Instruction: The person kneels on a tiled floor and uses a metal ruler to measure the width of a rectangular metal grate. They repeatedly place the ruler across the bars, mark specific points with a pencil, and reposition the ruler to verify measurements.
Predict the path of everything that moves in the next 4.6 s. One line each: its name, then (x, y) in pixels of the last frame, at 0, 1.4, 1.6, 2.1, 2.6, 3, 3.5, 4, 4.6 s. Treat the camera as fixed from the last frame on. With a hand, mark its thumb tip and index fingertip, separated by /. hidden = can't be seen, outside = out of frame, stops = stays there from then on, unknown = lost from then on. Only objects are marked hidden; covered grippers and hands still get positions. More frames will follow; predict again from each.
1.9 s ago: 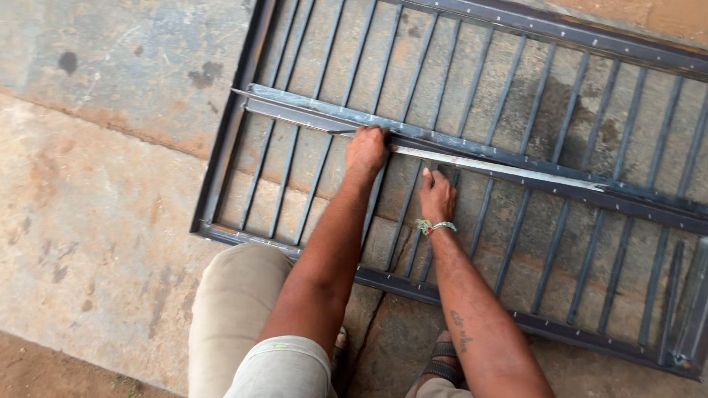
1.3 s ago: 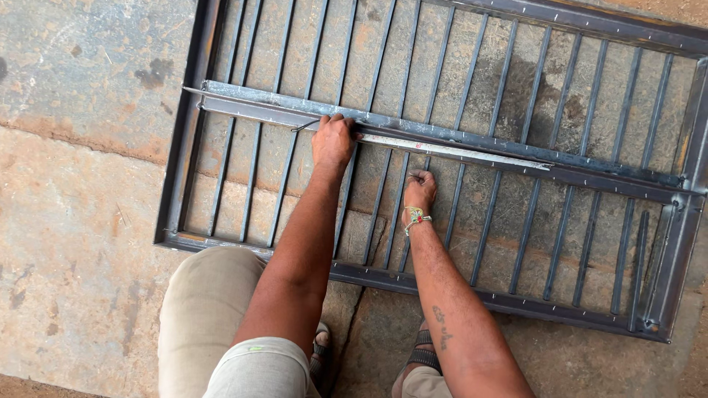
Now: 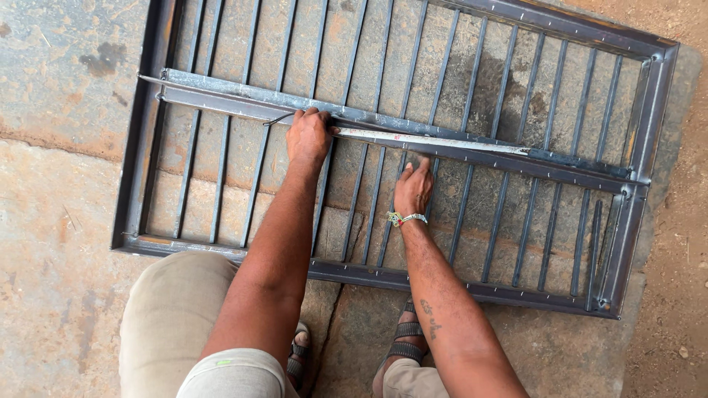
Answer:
small white chalk piece: hidden (383, 172) (381, 172) (389, 167) (386, 164) (384, 165) (379, 147) (371, 135) (372, 132)
left hand: (336, 130)/(329, 120) (334, 128)/(325, 118) (335, 132)/(327, 120) (342, 131)/(335, 123) (347, 129)/(339, 120) (348, 127)/(340, 120) (349, 124)/(339, 117) (348, 121)/(339, 114) (348, 118)/(339, 111)
right hand: (409, 167)/(417, 159) (376, 170)/(377, 161) (378, 170)/(376, 163) (389, 165)/(385, 170) (386, 163)/(387, 162) (385, 164)/(387, 161) (379, 147)/(381, 145) (371, 136)/(374, 137) (371, 132)/(375, 133)

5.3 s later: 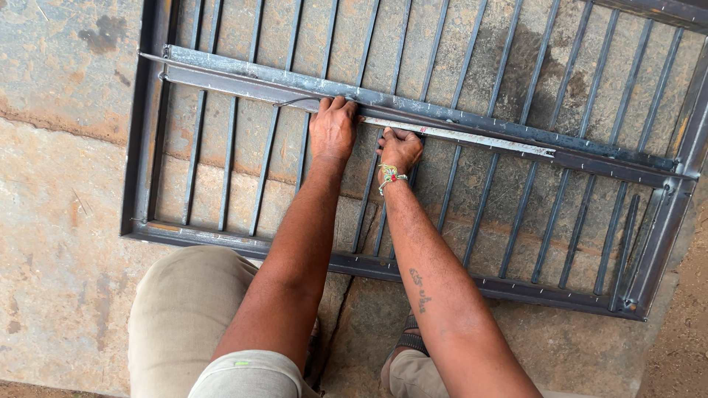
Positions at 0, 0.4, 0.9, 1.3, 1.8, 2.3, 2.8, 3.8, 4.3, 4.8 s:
steel tape measure: (448, 134) (450, 133) (450, 135) (473, 120) (468, 98) (462, 91) (454, 91) (444, 112) (361, 146) (479, 151)
small white chalk piece: (387, 129) (388, 129) (390, 137) (389, 129) (386, 131) (387, 129) (385, 126) (394, 132) (422, 159) (450, 187)
left hand: (362, 118)/(353, 110) (362, 117)/(353, 110) (362, 120)/(354, 110) (355, 110)/(347, 104) (339, 107)/(328, 102) (335, 104)/(325, 100) (329, 104)/(319, 101) (325, 108)/(314, 103) (254, 86)/(244, 75) (343, 97)/(334, 85)
right hand: (386, 128)/(388, 131) (387, 127)/(390, 130) (389, 135)/(392, 136) (391, 130)/(393, 129) (387, 130)/(391, 131) (387, 129)/(392, 131) (384, 127)/(391, 128) (394, 131)/(397, 130) (410, 152)/(409, 149) (457, 184)/(453, 182)

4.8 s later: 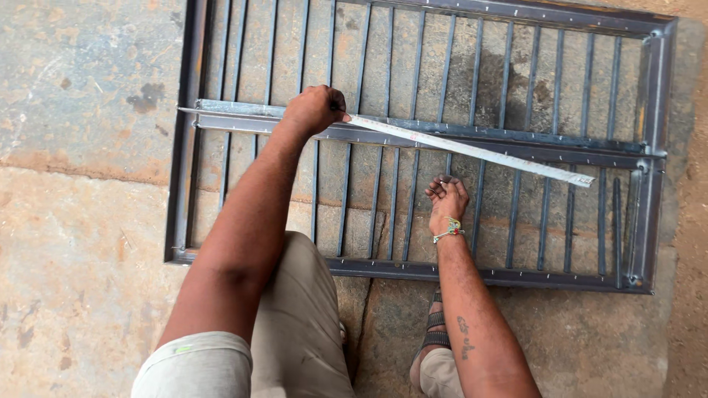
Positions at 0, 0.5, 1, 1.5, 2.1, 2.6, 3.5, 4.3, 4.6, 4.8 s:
steel tape measure: (456, 147) (460, 149) (411, 158) (341, 124) (368, 122) (357, 124) (348, 128) (349, 127) (345, 129) (346, 133)
small white chalk piece: (442, 184) (483, 226) (421, 179) hidden hidden hidden hidden hidden hidden hidden
left hand: (348, 121)/(340, 113) (373, 119)/(367, 115) (327, 127)/(322, 121) (252, 135)/(241, 130) (279, 124)/(270, 122) (266, 130)/(259, 128) (259, 135)/(251, 133) stops
right hand: (448, 180)/(444, 178) (490, 218)/(487, 214) (426, 171)/(425, 170) (351, 170)/(361, 140) (348, 174)/(349, 142) (343, 175)/(348, 143) (322, 171)/(318, 143) (301, 172)/(294, 145) (296, 169)/(289, 143) (295, 166)/(287, 139)

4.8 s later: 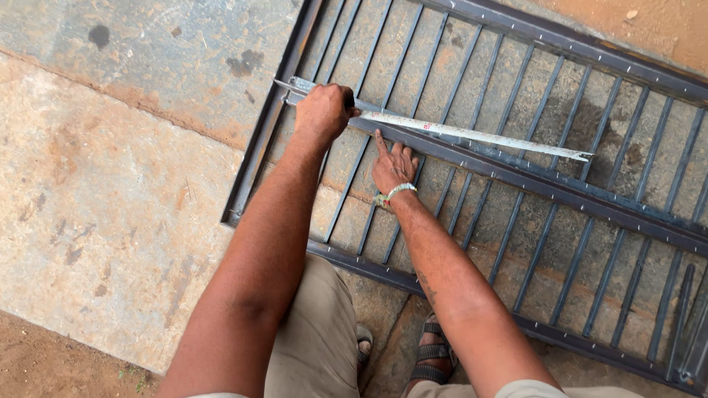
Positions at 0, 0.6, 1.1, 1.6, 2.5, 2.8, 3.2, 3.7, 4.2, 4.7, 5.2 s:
steel tape measure: (462, 133) (453, 154) (469, 174) (487, 171) (506, 174) (509, 176) (508, 172) (504, 170) (505, 168) (501, 167) (500, 164)
left hand: (359, 114)/(348, 110) (366, 119)/(359, 115) (396, 141)/(389, 133) (398, 137)/(391, 126) (406, 137)/(400, 127) (407, 137)/(401, 125) (405, 135)/(399, 123) (401, 132)/(395, 122) stops
right hand: (378, 159)/(378, 129) (481, 187)/(482, 176) (484, 184)/(484, 186) (502, 174)/(501, 177) (499, 172)/(502, 174) (505, 173)/(508, 177) (505, 171)/(507, 175) (499, 169)/(501, 175) (497, 167)/(499, 174) (497, 168)/(498, 175) (484, 190)/(490, 182)

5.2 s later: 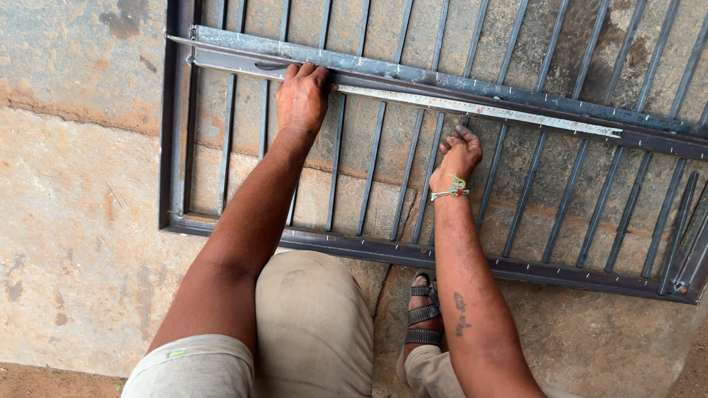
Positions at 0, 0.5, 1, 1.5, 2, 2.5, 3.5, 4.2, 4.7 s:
steel tape measure: (467, 107) (464, 108) (458, 107) (459, 106) (459, 109) (462, 119) (433, 111) (433, 107) (430, 105)
small white chalk piece: hidden (423, 124) (392, 109) (388, 103) (407, 121) hidden hidden hidden hidden
left hand: (335, 87)/(326, 75) (335, 86)/(326, 73) (332, 85)/(324, 73) (333, 84)/(324, 74) (332, 86)/(323, 73) (323, 91)/(314, 78) (312, 87)/(303, 74) (310, 82)/(303, 71) (307, 82)/(300, 72)
right hand: (453, 138)/(460, 127) (424, 121)/(424, 116) (389, 107)/(392, 108) (387, 97)/(388, 98) (409, 120)/(412, 118) (466, 118)/(463, 122) (443, 108)/(443, 115) (439, 106)/(440, 114) (436, 106)/(438, 115)

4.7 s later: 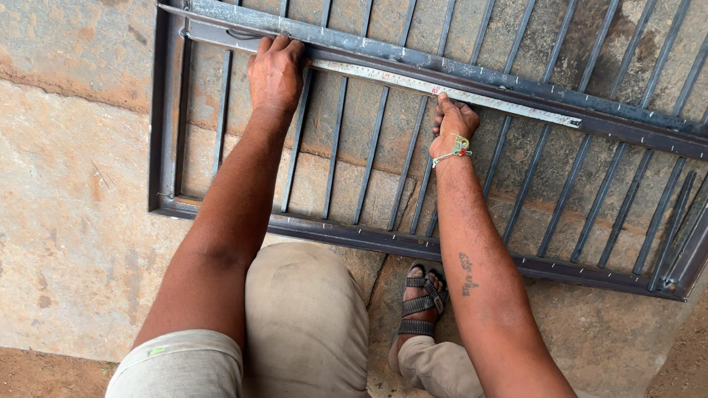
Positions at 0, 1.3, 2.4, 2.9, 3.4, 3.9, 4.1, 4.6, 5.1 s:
steel tape measure: (436, 90) (431, 86) (432, 84) (434, 82) (427, 86) (429, 88) (428, 88) (428, 88) (468, 91)
small white chalk piece: hidden (397, 96) (394, 86) (391, 111) (387, 135) (402, 147) (400, 147) (400, 145) (400, 121)
left hand: (308, 59)/(301, 47) (307, 59)/(299, 48) (308, 58)/(300, 45) (308, 57)/(300, 45) (303, 59)/(296, 49) (304, 61)/(296, 51) (304, 62)/(296, 47) (306, 62)/(297, 50) (292, 73)/(283, 67)
right hand: (442, 91)/(443, 101) (396, 92)/(401, 91) (394, 80)/(398, 82) (393, 91)/(397, 91) (385, 134)/(391, 134) (400, 146)/(405, 146) (400, 146)/(404, 145) (399, 142)/(404, 142) (400, 123)/(403, 124)

